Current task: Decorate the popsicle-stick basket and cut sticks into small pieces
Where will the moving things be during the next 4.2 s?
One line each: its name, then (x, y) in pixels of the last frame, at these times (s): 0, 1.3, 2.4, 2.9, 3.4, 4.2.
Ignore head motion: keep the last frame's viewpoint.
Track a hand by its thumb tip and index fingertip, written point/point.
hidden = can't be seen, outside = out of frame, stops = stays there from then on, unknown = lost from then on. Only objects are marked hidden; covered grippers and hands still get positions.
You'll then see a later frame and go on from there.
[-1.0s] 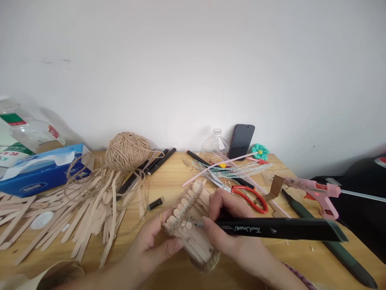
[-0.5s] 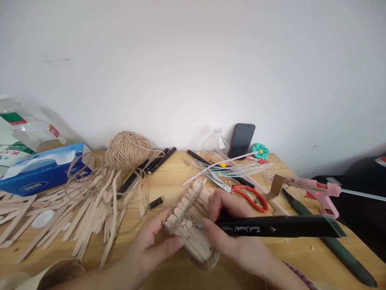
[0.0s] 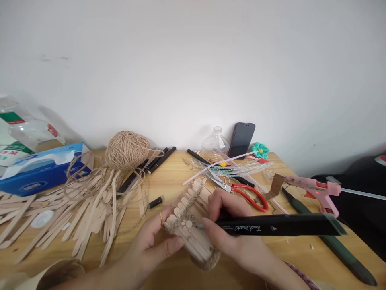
black marker with green end: (273, 226) (271, 228) (279, 245) (277, 242) (275, 241) (272, 253)
right hand: (203, 217)/(218, 225) (202, 223)/(217, 230) (201, 224)/(218, 234) (200, 223)/(214, 235) (199, 224)/(215, 236) (198, 226)/(212, 237)

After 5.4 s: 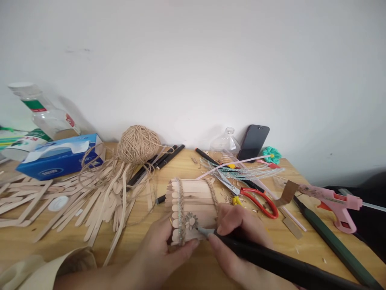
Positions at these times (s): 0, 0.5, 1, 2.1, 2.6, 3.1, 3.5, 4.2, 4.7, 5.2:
black marker with green end: (286, 265) (259, 262) (264, 263) (285, 254) (285, 255) (282, 256) (279, 255) (279, 256) (281, 258) (281, 259)
right hand: (211, 228)/(231, 243) (207, 231)/(226, 245) (205, 230)/(223, 243) (205, 222)/(221, 230) (207, 221)/(222, 229) (205, 223)/(220, 231) (203, 225)/(220, 233) (204, 228)/(223, 239) stops

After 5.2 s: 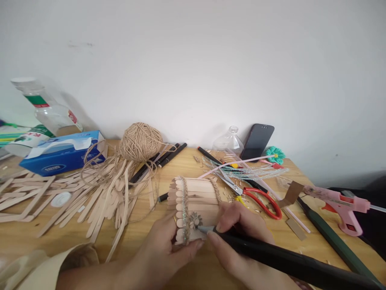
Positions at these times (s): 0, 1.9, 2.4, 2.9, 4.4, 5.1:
popsicle-stick basket: (195, 209) (194, 209) (194, 209) (195, 209) (206, 260) (205, 260)
black marker with green end: (289, 262) (279, 263) (267, 260) (264, 261) (280, 228) (281, 229)
left hand: (198, 237)/(208, 221) (199, 237)/(208, 221) (200, 237)/(209, 223) (200, 237)/(208, 224) (192, 267)/(191, 249) (192, 267)/(194, 249)

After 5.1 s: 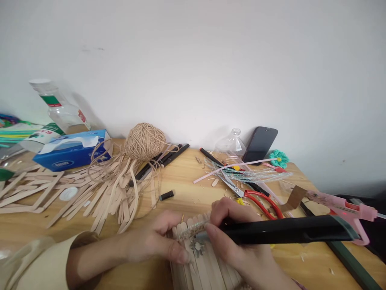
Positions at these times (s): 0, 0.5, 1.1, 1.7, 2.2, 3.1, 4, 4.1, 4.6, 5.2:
popsicle-stick basket: (204, 258) (204, 257) (199, 232) (184, 176) (189, 172) stops
black marker with green end: (279, 230) (277, 228) (314, 222) (278, 222) (264, 194) (252, 255) outside hidden hidden hidden
black marker cap: (166, 195) (166, 195) (166, 195) (166, 195) (166, 195) (166, 192) outside outside outside hidden
left hand: (191, 263)/(193, 246) (192, 266)/(190, 249) (187, 246)/(179, 242) (171, 188)/(173, 183) (180, 185)/(184, 181) (169, 193)/(163, 194) outside outside unknown
right hand: (203, 224)/(219, 239) (203, 223)/(219, 237) (263, 192)/(259, 210) (251, 193)/(237, 176) (236, 191)/(250, 164) (242, 260)/(234, 216) outside outside unknown

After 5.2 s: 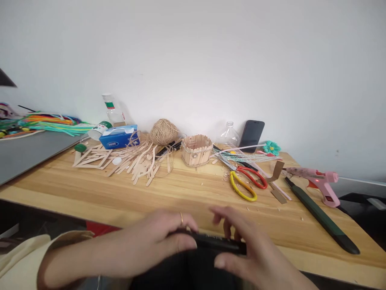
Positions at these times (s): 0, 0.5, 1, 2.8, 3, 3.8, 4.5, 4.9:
black marker with green end: (212, 242) (131, 135) hidden hidden hidden (137, 148) stops
black marker with beige end: hidden hidden hidden hidden hidden (193, 190) (198, 187) (206, 185)
black marker cap: hidden hidden hidden hidden hidden (169, 199) (178, 190) (178, 186)
left hand: (193, 231)/(195, 235) (126, 141)/(127, 135) (140, 143)/(141, 144) unknown
right hand: (216, 247)/(211, 211) (229, 192)/(224, 190) (221, 188)/(218, 192) (208, 183)/(209, 194) (207, 183)/(208, 193) (187, 186)/(191, 185) (208, 177)/(203, 183) (209, 175)/(200, 182)

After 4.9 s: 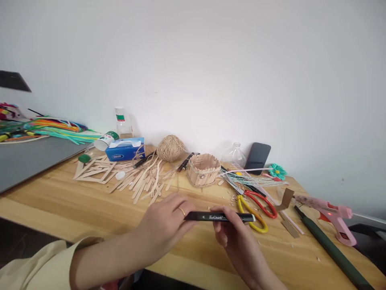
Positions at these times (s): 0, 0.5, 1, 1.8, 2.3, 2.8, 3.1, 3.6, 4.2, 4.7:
popsicle-stick basket: (203, 170) (203, 170) (203, 170) (206, 180) (206, 193) stops
black marker with beige end: (218, 217) (225, 236) (261, 224) (270, 185) (244, 171) stops
black marker cap: (188, 216) (174, 217) (163, 218) (190, 166) (188, 172) stops
left hand: (196, 217)/(195, 217) (183, 225)/(177, 229) (174, 218)/(159, 229) (199, 169)/(199, 170) (196, 175)/(198, 175) stops
right hand: (222, 206)/(210, 212) (232, 220)/(231, 232) (260, 210)/(254, 217) (237, 177)/(237, 177) (210, 166)/(218, 173) stops

